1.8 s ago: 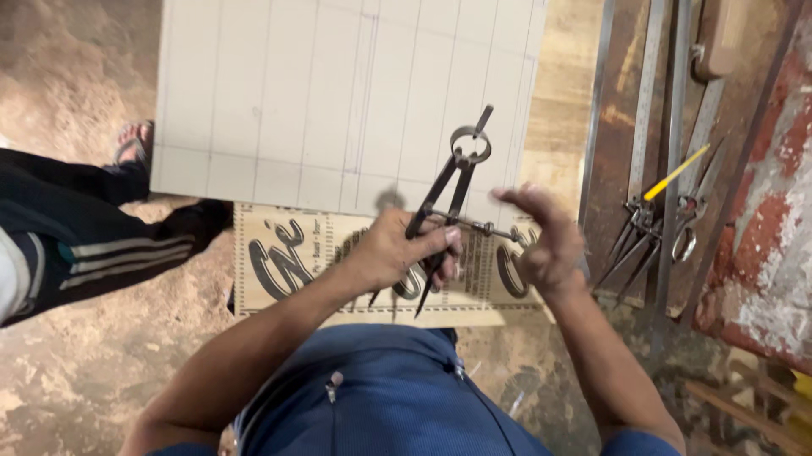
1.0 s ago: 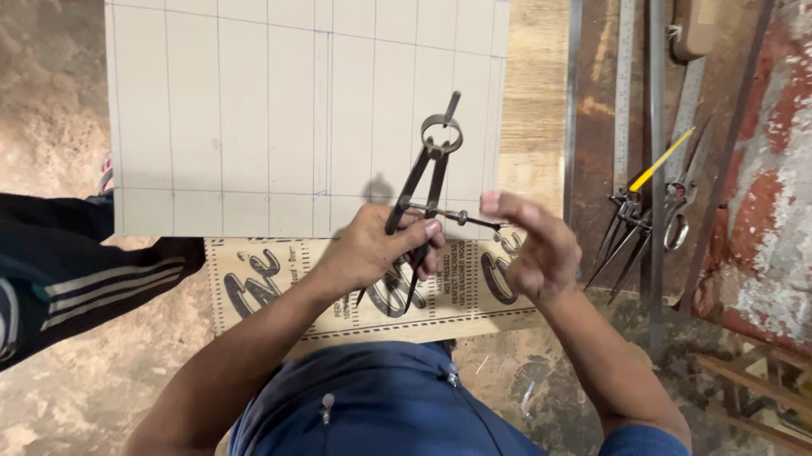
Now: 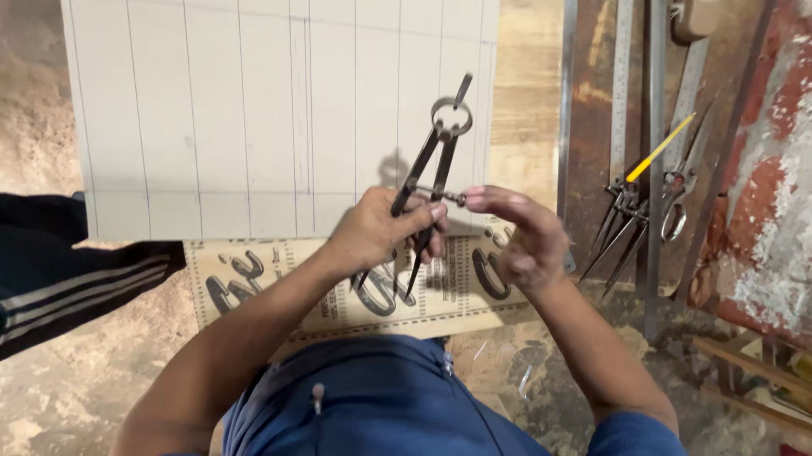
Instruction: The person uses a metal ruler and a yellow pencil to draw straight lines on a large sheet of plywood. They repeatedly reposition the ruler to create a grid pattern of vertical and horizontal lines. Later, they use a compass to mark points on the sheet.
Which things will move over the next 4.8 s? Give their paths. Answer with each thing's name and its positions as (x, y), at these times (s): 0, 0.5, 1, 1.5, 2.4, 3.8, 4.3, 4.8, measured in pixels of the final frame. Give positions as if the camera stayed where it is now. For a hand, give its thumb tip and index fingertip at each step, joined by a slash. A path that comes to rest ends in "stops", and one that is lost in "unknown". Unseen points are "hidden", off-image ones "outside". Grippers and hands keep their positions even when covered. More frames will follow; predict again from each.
dark spring divider with ring top: (426, 177) (428, 175) (432, 125) (437, 127) (430, 138) (431, 130) (428, 124) (431, 104)
left hand: (436, 210)/(441, 232) (434, 209)/(439, 229) (442, 170)/(445, 179) (449, 126)/(435, 130) (446, 124)/(442, 131) (449, 115)/(426, 124) (443, 109)/(422, 116) (442, 111)/(421, 126)
right hand: (518, 267)/(507, 200) (521, 245)/(515, 185) (460, 156)/(467, 137) (457, 113)/(461, 103) (463, 114)/(465, 114) (462, 84)/(459, 98) (460, 89)/(456, 98) (450, 86)/(456, 82)

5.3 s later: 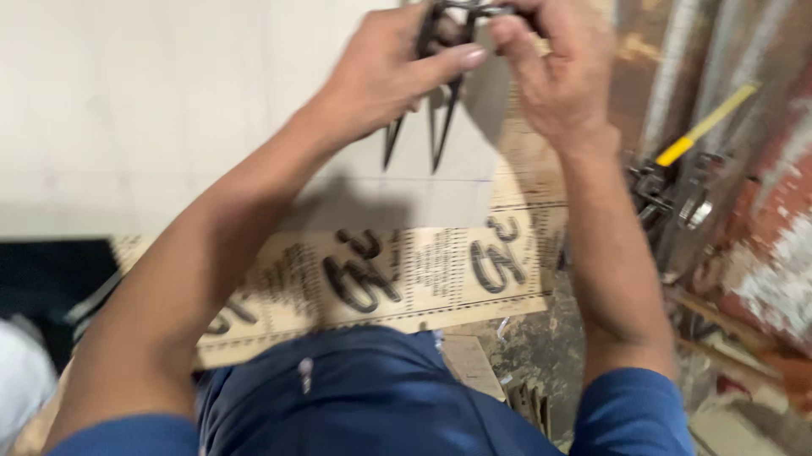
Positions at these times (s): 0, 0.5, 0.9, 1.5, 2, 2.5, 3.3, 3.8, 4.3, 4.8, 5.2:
dark spring divider with ring top: (444, 44) (532, 143) stops
dark steel spring divider: (653, 203) (653, 203) (653, 203) (686, 162) (492, 129) (394, 97) (390, 100) (393, 101) (412, 98) (396, 92) (407, 64)
long steel ruler: (705, 101) (705, 101) (703, 125) (561, 278) stops
left hand: (470, 56)/(454, 45) (453, 33)/(459, 23) (445, 40)/(457, 36) (408, 37)/(423, 39) (508, 140)/(510, 113) (470, 59)/(466, 70) (469, 57)/(476, 62) (454, 60)/(463, 67) (448, 67)/(453, 79) (457, 70)/(450, 77) (448, 76)/(447, 74)
right hand: (501, 27)/(508, 17) (701, 104)/(707, 95) (637, 230)/(677, 213) (669, 155)/(706, 133) (604, 66)/(610, 38) (509, 44)/(499, 52) (508, 54)/(503, 62) (522, 46)/(517, 54) (558, 47)/(550, 57) (493, 46)/(498, 39) (489, 37)/(491, 20)

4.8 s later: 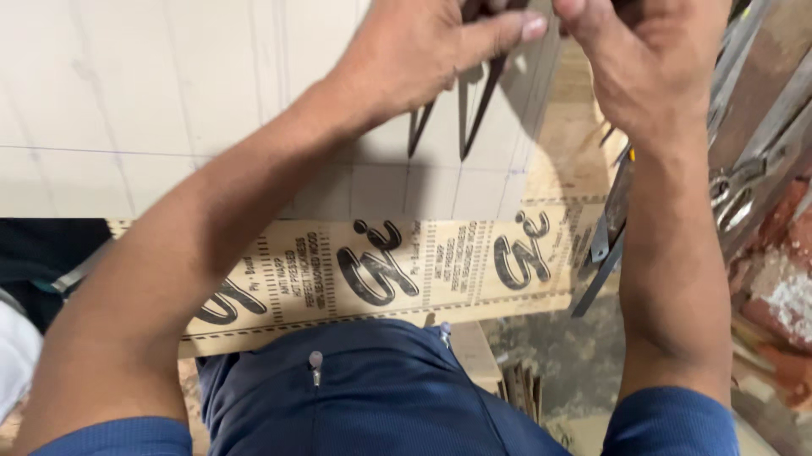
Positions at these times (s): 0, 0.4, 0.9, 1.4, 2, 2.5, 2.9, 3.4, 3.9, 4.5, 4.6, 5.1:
dark steel spring divider: (480, 44) (510, 12) (497, 24) (491, 29) (502, 16) (502, 16) (500, 19) (495, 20) (494, 16) (489, 28) (491, 31) (489, 42)
left hand: (530, 27)/(515, 35) (517, 34)/(513, 31) (513, 22)/(510, 27) (508, 17)/(499, 26) (523, 16)/(518, 20) (526, 26)/(509, 27) (526, 20)/(507, 27) (521, 20)/(504, 24) (522, 9)/(506, 16) (522, 20)/(514, 26) (523, 19)/(511, 29) (524, 23)/(498, 40)
right hand: outside outside (586, 2)/outside (593, 4)/(582, 5) outside outside outside outside outside outside/(594, 3) outside/(598, 2) (580, 3)/(591, 22)

